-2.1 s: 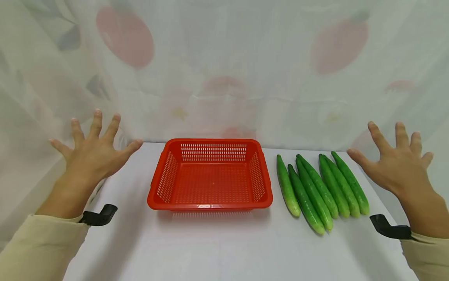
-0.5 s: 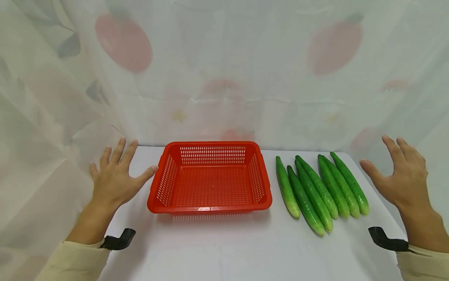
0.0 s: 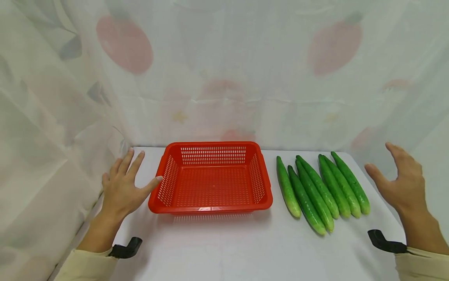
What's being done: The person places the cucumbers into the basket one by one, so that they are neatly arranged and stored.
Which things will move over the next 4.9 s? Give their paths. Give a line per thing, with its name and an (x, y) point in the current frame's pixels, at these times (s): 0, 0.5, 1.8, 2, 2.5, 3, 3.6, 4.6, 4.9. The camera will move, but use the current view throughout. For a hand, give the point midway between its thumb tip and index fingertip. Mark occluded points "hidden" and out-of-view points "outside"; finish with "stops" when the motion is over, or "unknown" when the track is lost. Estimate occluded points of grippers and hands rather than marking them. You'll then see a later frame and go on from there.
long green cucumber: (352, 182) (352, 182) (352, 182) (352, 182) (352, 182) (352, 182) (351, 180) (358, 173) (353, 167)
left hand: (145, 166) (152, 173) (160, 186) (160, 189) (161, 192) stops
right hand: (376, 154) (376, 161) (371, 178) (371, 179) (367, 184) (363, 186) (361, 192) (369, 186) (367, 181)

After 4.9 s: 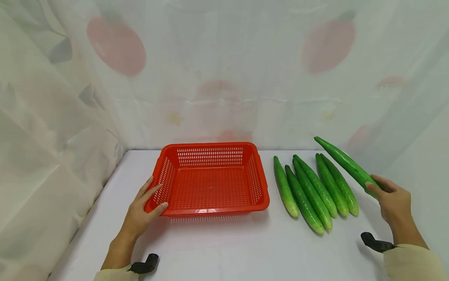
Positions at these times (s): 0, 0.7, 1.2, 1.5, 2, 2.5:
long green cucumber: (350, 165) (334, 156) (316, 154) (307, 153) (288, 155) (266, 159)
right hand: (364, 180) (354, 169) (340, 166) (333, 164) (311, 162) (290, 164)

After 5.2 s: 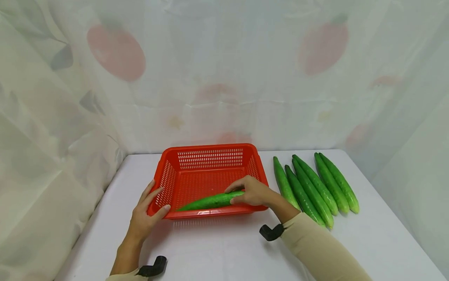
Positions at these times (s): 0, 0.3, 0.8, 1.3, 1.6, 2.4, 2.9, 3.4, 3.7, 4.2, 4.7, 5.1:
right hand: (222, 198) (222, 198) (222, 201) (221, 199) (223, 192) (239, 180) (264, 173) (291, 169) (308, 167) (328, 168) (341, 172) (353, 173)

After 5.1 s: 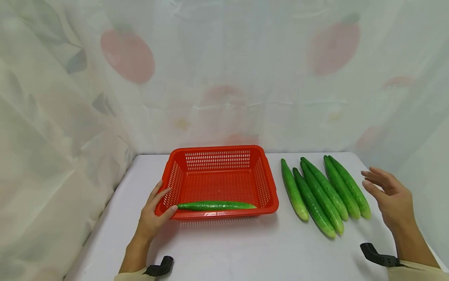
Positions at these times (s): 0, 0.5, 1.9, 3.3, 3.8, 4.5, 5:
long green cucumber: (352, 185) (352, 185) (352, 185) (353, 177) (348, 169) hidden (317, 161)
right hand: (364, 177) (369, 182) (358, 191) (366, 189) (362, 181) (350, 175) (338, 173)

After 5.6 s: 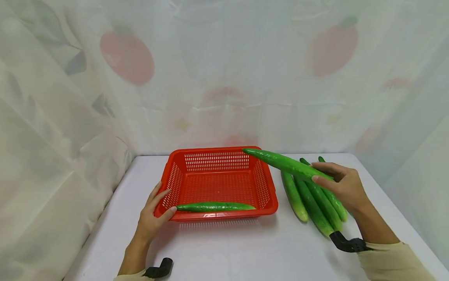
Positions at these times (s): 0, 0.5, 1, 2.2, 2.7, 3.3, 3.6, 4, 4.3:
long green cucumber: (292, 166) (269, 169) (248, 175) (223, 202) (226, 206) (221, 201) (224, 208) stops
right hand: (310, 172) (288, 173) (265, 177) (233, 197) (229, 200) (231, 195) (235, 191) (249, 181) (259, 177)

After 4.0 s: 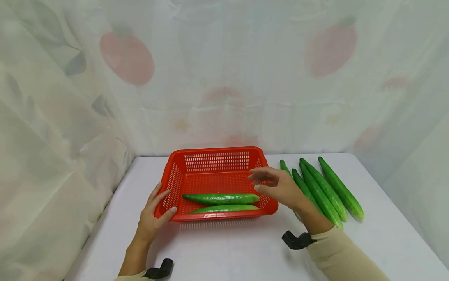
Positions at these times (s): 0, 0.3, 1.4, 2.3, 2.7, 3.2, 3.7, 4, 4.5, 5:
long green cucumber: (340, 188) (340, 188) (340, 188) (340, 188) (340, 188) (340, 188) (340, 188) (340, 188) (340, 187) (342, 179)
right hand: (249, 181) (259, 178) (312, 171) (346, 173) (350, 177) (353, 182) (350, 190) (349, 192) (349, 193) (353, 188)

